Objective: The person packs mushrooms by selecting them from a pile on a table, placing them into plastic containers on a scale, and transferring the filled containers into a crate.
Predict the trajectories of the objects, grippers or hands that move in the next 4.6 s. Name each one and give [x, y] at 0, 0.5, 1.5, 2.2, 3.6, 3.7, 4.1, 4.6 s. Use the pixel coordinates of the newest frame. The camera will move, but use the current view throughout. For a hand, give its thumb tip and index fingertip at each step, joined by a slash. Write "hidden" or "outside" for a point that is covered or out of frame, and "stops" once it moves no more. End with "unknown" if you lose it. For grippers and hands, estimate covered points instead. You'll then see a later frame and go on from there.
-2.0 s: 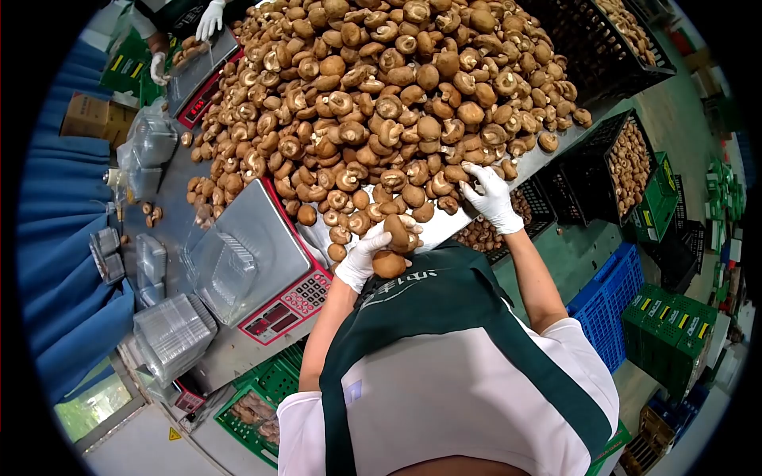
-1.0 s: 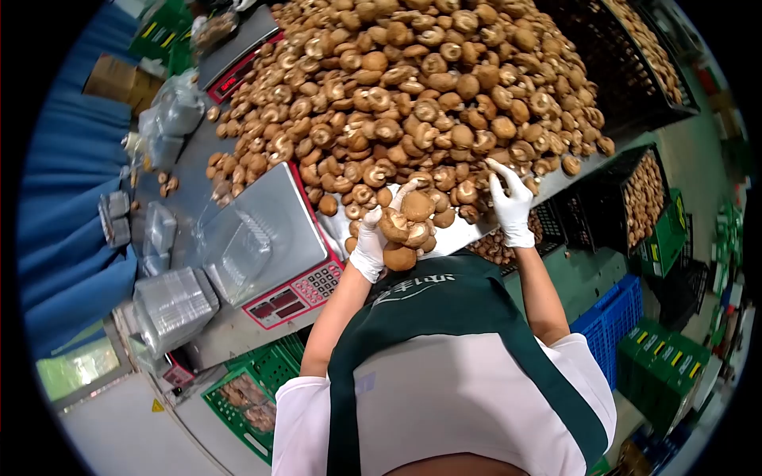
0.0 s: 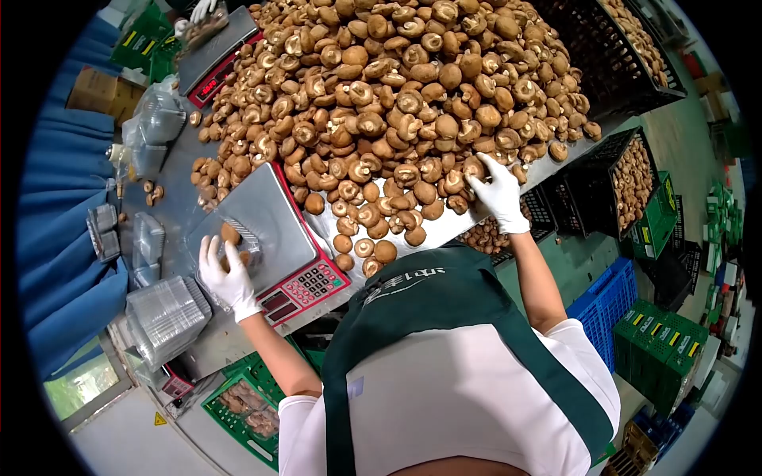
handful of brown mushrooms: hidden hidden [387, 241] [355, 248] [232, 255] [217, 271] [230, 261] [220, 280]
handful of brown mushrooms: hidden hidden hidden hidden [375, 246] [373, 247] [362, 264] [228, 240]
left hand: [231, 243]/[219, 236] [433, 199]/[440, 161] [373, 213]/[396, 209] [329, 233]/[354, 223] [234, 251]/[224, 241] [218, 263]/[205, 257] [233, 258]/[215, 254] [208, 273]/[193, 266]
right hand: [471, 176]/[480, 155] [482, 182]/[483, 182] [378, 252]/[372, 208] [416, 181]/[420, 169] [372, 252]/[368, 235] [370, 256]/[364, 242] [354, 273]/[354, 263] [219, 257]/[211, 242]

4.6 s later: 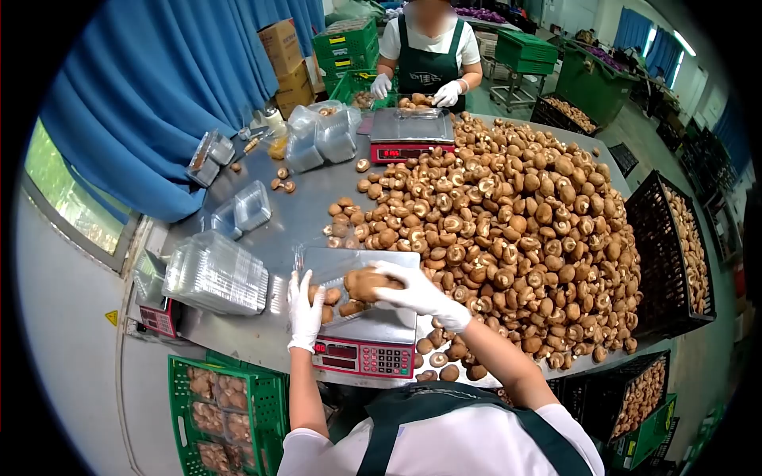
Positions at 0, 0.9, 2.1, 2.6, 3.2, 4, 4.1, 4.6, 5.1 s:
brown mushrooms: hidden hidden hidden hidden hidden [511, 228] [504, 227] [403, 266] [340, 287]
left hand: [321, 289]/[308, 273] [264, 279]/[274, 274] [324, 300]/[322, 291] [318, 317]/[314, 295] [315, 301]/[313, 288] [310, 301]/[309, 289] [309, 303]/[307, 291] [306, 304]/[303, 293] [293, 309]/[289, 299]
right hand: [376, 293]/[370, 277] [409, 285]/[409, 272] [404, 271]/[405, 259] [453, 267]/[457, 248] [511, 254]/[522, 237] [511, 235]/[515, 221] [509, 232]/[511, 219] [408, 262]/[396, 255] [351, 277]/[352, 264]

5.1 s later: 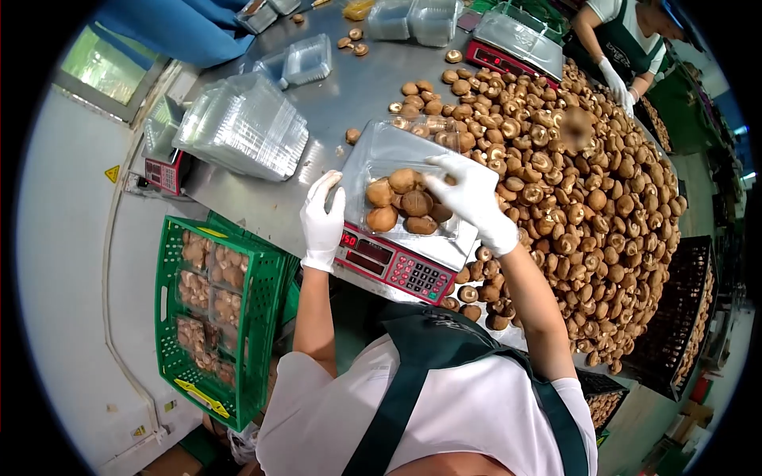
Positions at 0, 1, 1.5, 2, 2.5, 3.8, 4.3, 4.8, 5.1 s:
clear plastic clamshell container: [408, 193] [405, 191] [409, 201] [411, 199] [417, 196] [408, 206] [248, 279] [216, 351] [203, 262]
left hand: [339, 190]/[337, 176] [378, 114]/[376, 111] [369, 209]/[360, 182] [369, 231]/[366, 225] [373, 233]/[370, 224] [357, 251]/[389, 214] [226, 305]/[237, 273] [222, 348]/[220, 348] [198, 258]/[183, 258]
right hand: [432, 175]/[435, 160] [435, 184]/[447, 152] [476, 215]/[474, 207] [459, 234]/[460, 229] [470, 245]/[475, 236] [428, 280]/[431, 276] [412, 297]/[411, 283] [440, 295]/[439, 289] [455, 294]/[454, 286]

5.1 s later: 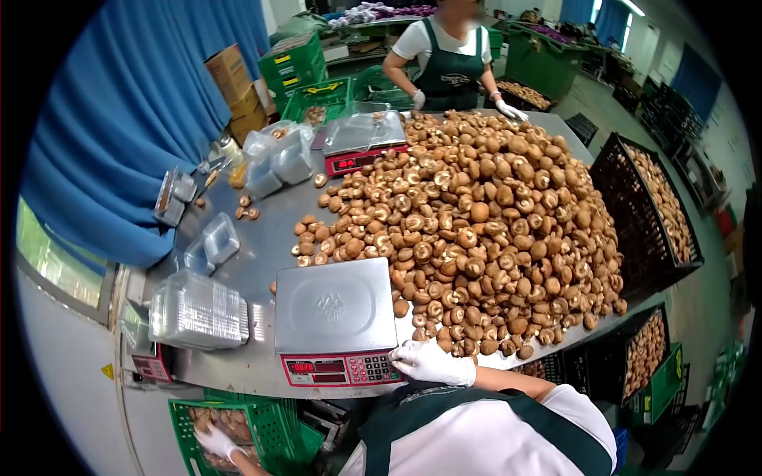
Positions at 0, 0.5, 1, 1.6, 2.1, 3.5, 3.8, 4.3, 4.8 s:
clear plastic clamshell container: hidden [208, 309] [204, 309] [309, 300] [337, 307] stops
handful of brown mushrooms: hidden hidden hidden hidden hidden [444, 359] [453, 361] [378, 318] [315, 311]
left hand: [206, 425]/[195, 428] [186, 308]/[182, 307] [158, 298]/[160, 308] [294, 336]/[297, 329] [389, 324]/[387, 316] [443, 329]/[457, 335] [455, 322]/[477, 336] [367, 316]/[374, 300] [317, 303]/[306, 288]
right hand: [395, 364]/[392, 359] [433, 361]/[432, 356] [445, 363]/[445, 360] [466, 363]/[467, 362] [471, 319]/[482, 314] [485, 318]/[483, 313] [491, 322]/[485, 314] [500, 328]/[500, 320] [488, 321]/[487, 322]

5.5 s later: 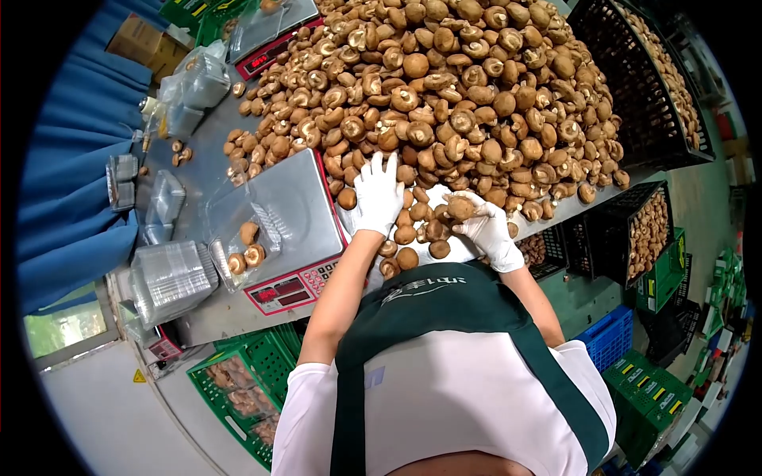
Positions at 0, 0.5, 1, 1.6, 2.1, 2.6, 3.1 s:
handful of brown mushrooms: [458, 209] [456, 211] [454, 218] [456, 184] [457, 154] [466, 181] [425, 226]
handful of brown mushrooms: hidden hidden [383, 190] [399, 134] [406, 167] [413, 202] [410, 224]
left hand: [401, 185]/[393, 158] [393, 183]/[382, 169] [389, 192]/[378, 176] [412, 151]/[389, 123] [448, 173]/[438, 140] [408, 203]/[419, 171] [399, 194]/[430, 194]
right hand: [475, 205]/[455, 193] [465, 187]/[447, 189] [457, 210]/[447, 203] [450, 163]/[460, 136] [459, 162]/[467, 142] [477, 176]/[463, 164] [413, 234]/[416, 198]

